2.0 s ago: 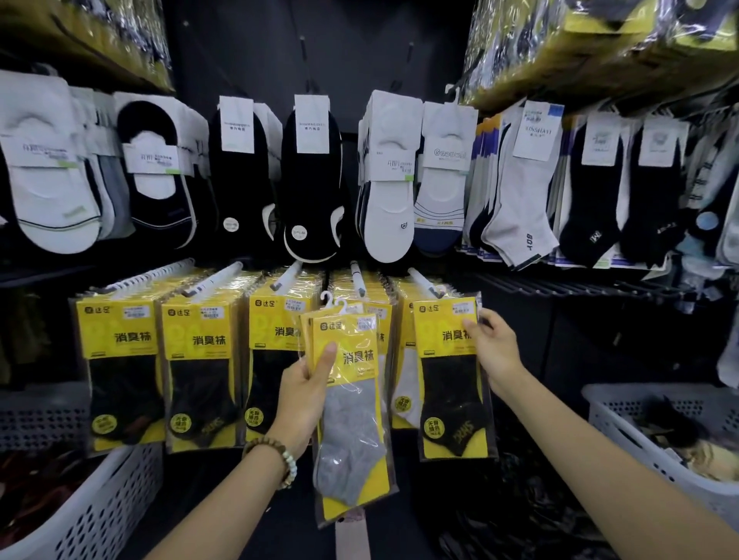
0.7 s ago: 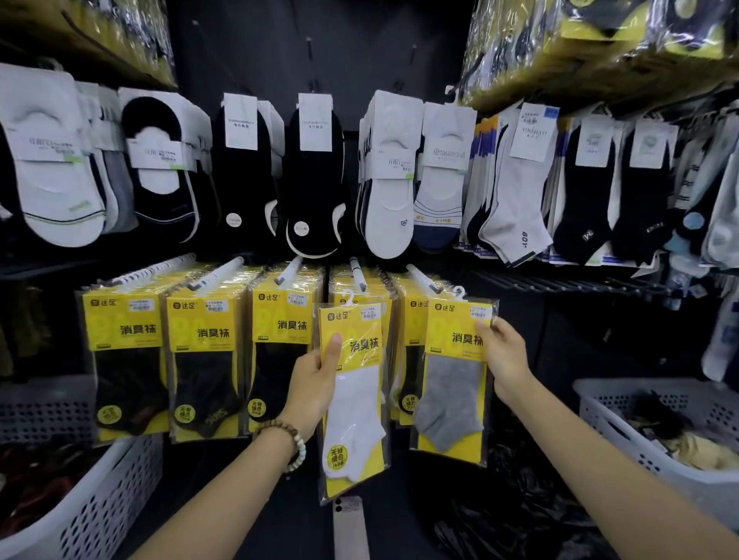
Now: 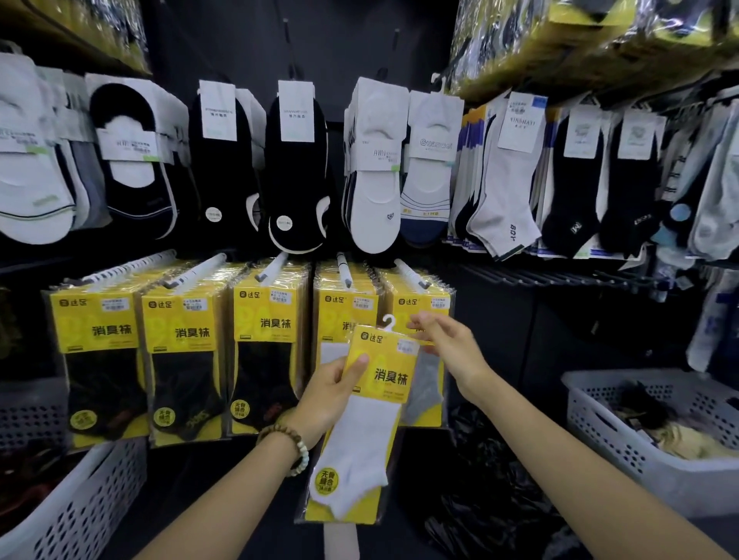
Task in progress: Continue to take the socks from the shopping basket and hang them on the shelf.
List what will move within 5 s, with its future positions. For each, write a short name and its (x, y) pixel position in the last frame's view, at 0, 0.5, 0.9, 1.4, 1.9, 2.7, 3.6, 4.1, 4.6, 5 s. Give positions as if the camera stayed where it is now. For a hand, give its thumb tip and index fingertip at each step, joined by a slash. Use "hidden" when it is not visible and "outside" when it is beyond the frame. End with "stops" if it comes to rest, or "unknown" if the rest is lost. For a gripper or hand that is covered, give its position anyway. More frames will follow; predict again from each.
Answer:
plain white socks in yellow pack: (364, 424) (399, 412) (426, 366) (416, 350) stops
left hand: (367, 352)/(374, 375) (400, 339)/(404, 358) (418, 333)/(391, 312) (385, 396)/(371, 379) outside outside outside outside outside outside
right hand: (418, 313)/(410, 317) (428, 328)/(422, 326) (437, 300)/(434, 297) (447, 382)/(455, 381) outside outside outside outside outside outside

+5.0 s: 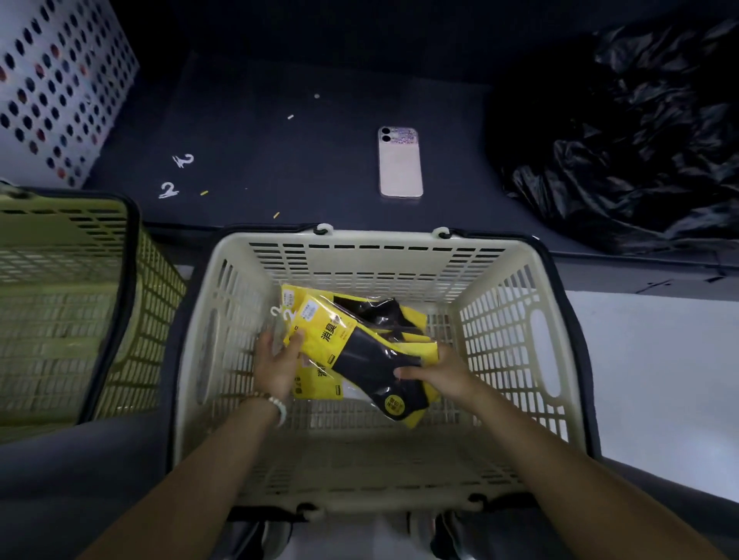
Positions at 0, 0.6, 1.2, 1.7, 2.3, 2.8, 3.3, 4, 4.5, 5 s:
plain charcoal socks in yellow pack: (360, 358) (448, 244) hidden hidden hidden hidden hidden hidden outside outside
left hand: (305, 331)/(292, 324) (432, 273)/(423, 258) unknown
right hand: (393, 375)/(396, 349) (503, 338)/(493, 276) unknown

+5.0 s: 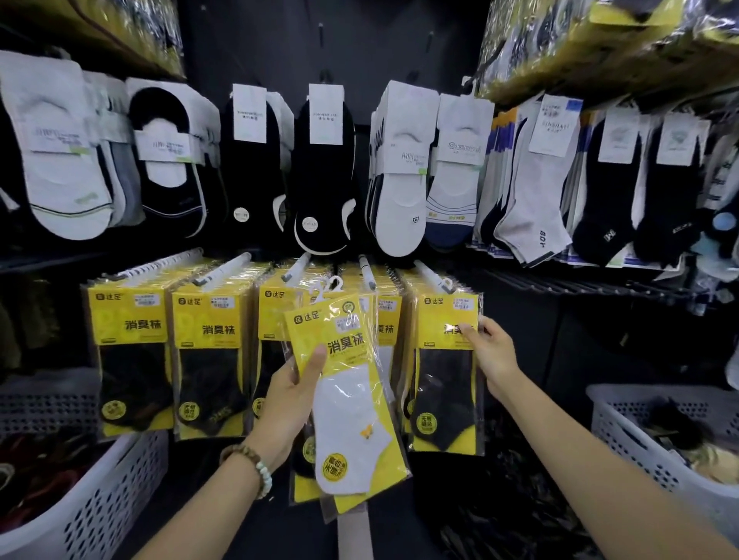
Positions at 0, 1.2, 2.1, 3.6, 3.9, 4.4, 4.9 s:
plain charcoal socks in yellow pack: (446, 373) (423, 368) hidden hidden hidden hidden hidden
white yellow-emblem socks in yellow pack: (344, 398) (462, 398) (448, 362) hidden hidden hidden hidden
black red-logo socks in yellow pack: (303, 450) (337, 408) (378, 427) (455, 376) (455, 376) hidden hidden
black gold-lettered socks in yellow pack: hidden hidden (336, 355) (392, 405) (451, 413) (453, 382) (441, 363)
left hand: (322, 347)/(335, 345) (314, 350)/(317, 346) (370, 367)/(361, 359) (381, 349)/(387, 350) (430, 359)/(424, 348) (425, 365)/(413, 352) (430, 332)/(406, 308)
right hand: (460, 325)/(459, 322) (488, 342)/(479, 339) (418, 355)/(415, 365) (442, 332)/(433, 337) (484, 347)/(473, 353) (467, 323)/(462, 322) (447, 321)/(448, 308)

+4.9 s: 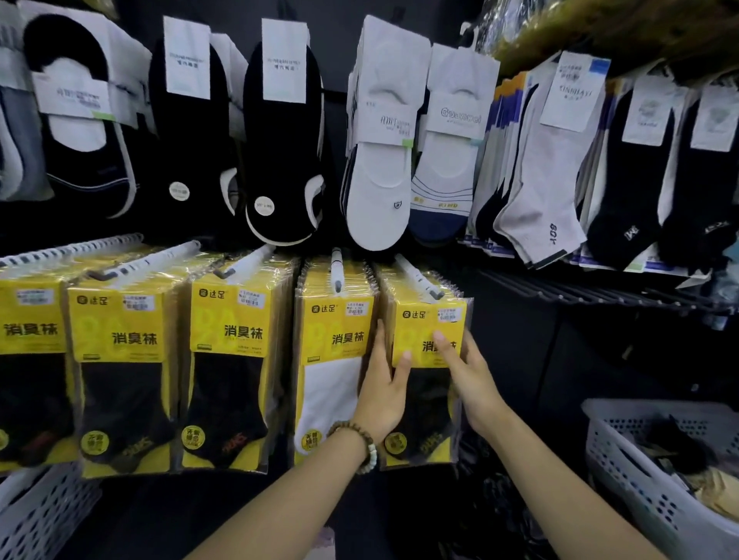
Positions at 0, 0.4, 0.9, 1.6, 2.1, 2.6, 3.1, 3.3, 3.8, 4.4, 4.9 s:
left hand: (411, 346)/(383, 314) (411, 339)/(383, 307) (374, 343)/(353, 304) (313, 343)/(290, 320) (316, 345)/(295, 313) (315, 352)/(278, 300) (208, 349)/(182, 326) (212, 355)/(197, 331) (214, 374)/(205, 350) (201, 392)/(168, 341) (86, 345)/(66, 318)
right hand: (432, 333)/(434, 315) (433, 331)/(434, 307) (442, 343)/(460, 320) (352, 370)/(368, 347) (353, 370)/(363, 342) (347, 375)/(374, 342) (245, 368)/(282, 328) (245, 349)/(284, 319) (261, 364)/(280, 347) (238, 387)/(267, 354) (134, 361)/(185, 316)

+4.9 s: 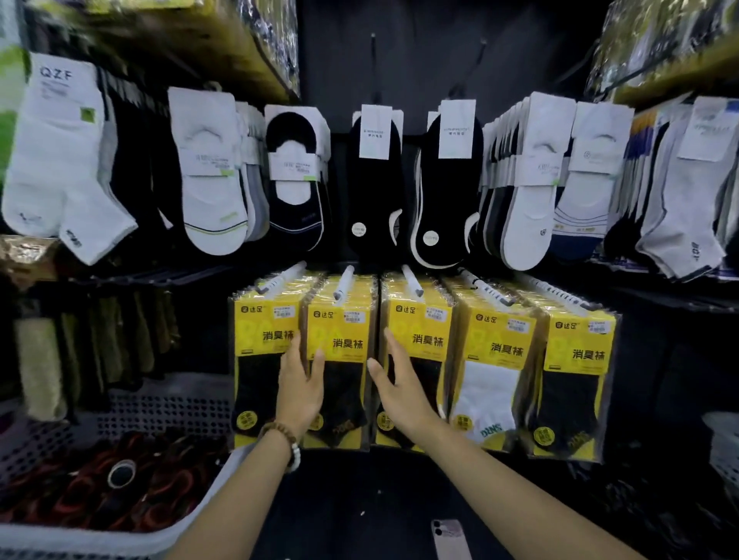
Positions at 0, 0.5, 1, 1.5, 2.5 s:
left hand: (323, 346)/(297, 327) (324, 371)/(302, 349) (326, 374)/(301, 352) (249, 329)/(224, 306) (243, 387)/(247, 377)
right hand: (366, 357)/(385, 324) (353, 380)/(368, 363) (353, 373)/(369, 362) (275, 350)/(305, 319) (283, 415)/(299, 404)

